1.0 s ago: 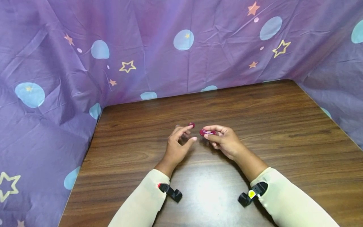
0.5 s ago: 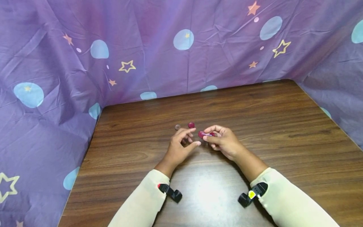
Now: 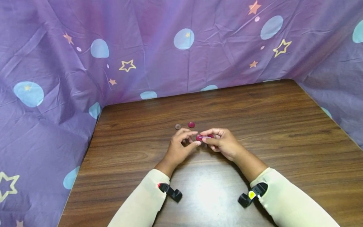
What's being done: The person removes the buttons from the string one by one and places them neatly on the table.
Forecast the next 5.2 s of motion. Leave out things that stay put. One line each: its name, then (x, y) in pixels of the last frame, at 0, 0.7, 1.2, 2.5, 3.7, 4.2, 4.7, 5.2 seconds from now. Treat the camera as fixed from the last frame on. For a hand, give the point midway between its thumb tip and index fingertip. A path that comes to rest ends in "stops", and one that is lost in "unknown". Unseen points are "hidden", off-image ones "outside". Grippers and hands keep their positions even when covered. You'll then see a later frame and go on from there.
magenta round button: (200, 137) (199, 138) (199, 137) (195, 134) (183, 124) (187, 122) (190, 121) (195, 120)
left hand: (203, 137) (204, 139) (203, 138) (200, 134) (189, 124) (192, 121) (196, 121) (201, 121)
right hand: (206, 137) (206, 137) (207, 137) (211, 133) (211, 132) (212, 132) (213, 133) (213, 136)

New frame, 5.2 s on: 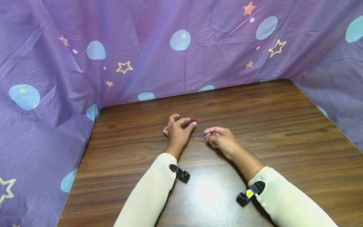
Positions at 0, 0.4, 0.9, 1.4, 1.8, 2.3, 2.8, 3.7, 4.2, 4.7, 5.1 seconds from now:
thin lilac string with buttons: (205, 137) (207, 135) (212, 136) (213, 135) (213, 136) (216, 134) (215, 134) (217, 134) (214, 136) (210, 139) (208, 141)
magenta round button: (193, 120) (197, 121) (200, 121) stops
magenta round button: (213, 134) (214, 133) hidden hidden hidden (218, 132) (217, 132) (212, 134) (208, 136) (204, 139) (203, 142)
left hand: (198, 121) (202, 122) (205, 122) (206, 123) (206, 124) (206, 124) (205, 123) (199, 133) (201, 137) (203, 139) (205, 141)
right hand: (210, 136) (212, 134) (218, 133) (219, 132) (218, 132) (220, 129) (220, 129) (217, 134) (214, 136) (210, 140) (208, 143)

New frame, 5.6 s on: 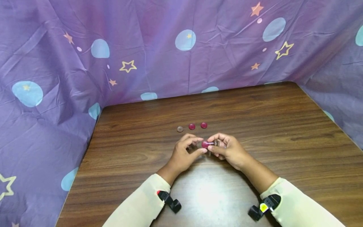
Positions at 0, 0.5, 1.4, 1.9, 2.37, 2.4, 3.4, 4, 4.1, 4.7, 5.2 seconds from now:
magenta round button: (205, 145) (205, 146) (203, 145) (201, 144) (194, 141) (194, 141) (183, 136) stops
left hand: (209, 145) (209, 146) (207, 146) (206, 144) (199, 142) (199, 142) (188, 137) stops
right hand: (212, 145) (211, 145) (212, 144) (214, 143) (214, 142) (214, 142) (214, 142) (217, 138) stops

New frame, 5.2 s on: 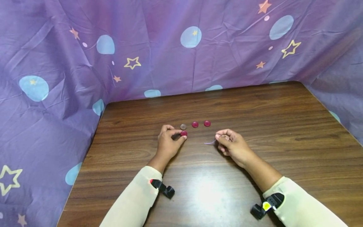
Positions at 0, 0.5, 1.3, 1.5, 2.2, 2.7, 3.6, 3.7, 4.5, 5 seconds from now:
left hand: (190, 134) (190, 135) (190, 136) (190, 136) (190, 136) (189, 136) (188, 130) (189, 130) (201, 136) (206, 140)

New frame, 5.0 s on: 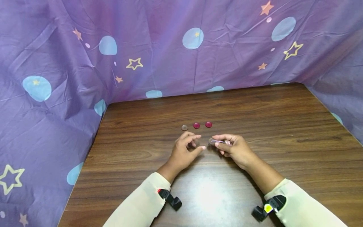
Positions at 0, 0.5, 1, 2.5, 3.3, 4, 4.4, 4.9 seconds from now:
translucent grey button: (212, 141) (210, 142) (207, 146) (206, 147) (205, 147) (203, 144) (201, 143) (198, 141)
left hand: (207, 141) (209, 142) (209, 145) (211, 148) (211, 147) (210, 145) (208, 143) (205, 141)
right hand: (218, 141) (217, 142) (215, 145) (215, 148) (215, 147) (217, 144) (219, 143) (220, 141)

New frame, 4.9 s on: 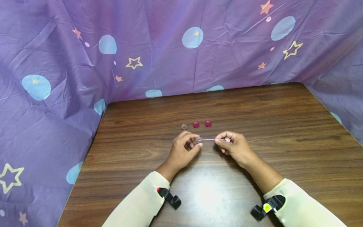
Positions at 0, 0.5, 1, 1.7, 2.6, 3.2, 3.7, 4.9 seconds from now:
translucent grey button: (198, 140) (195, 138) (191, 134) (193, 133) (195, 133) (197, 134) stops
left hand: (205, 140) (201, 138) (198, 134) (199, 133) (201, 134) stops

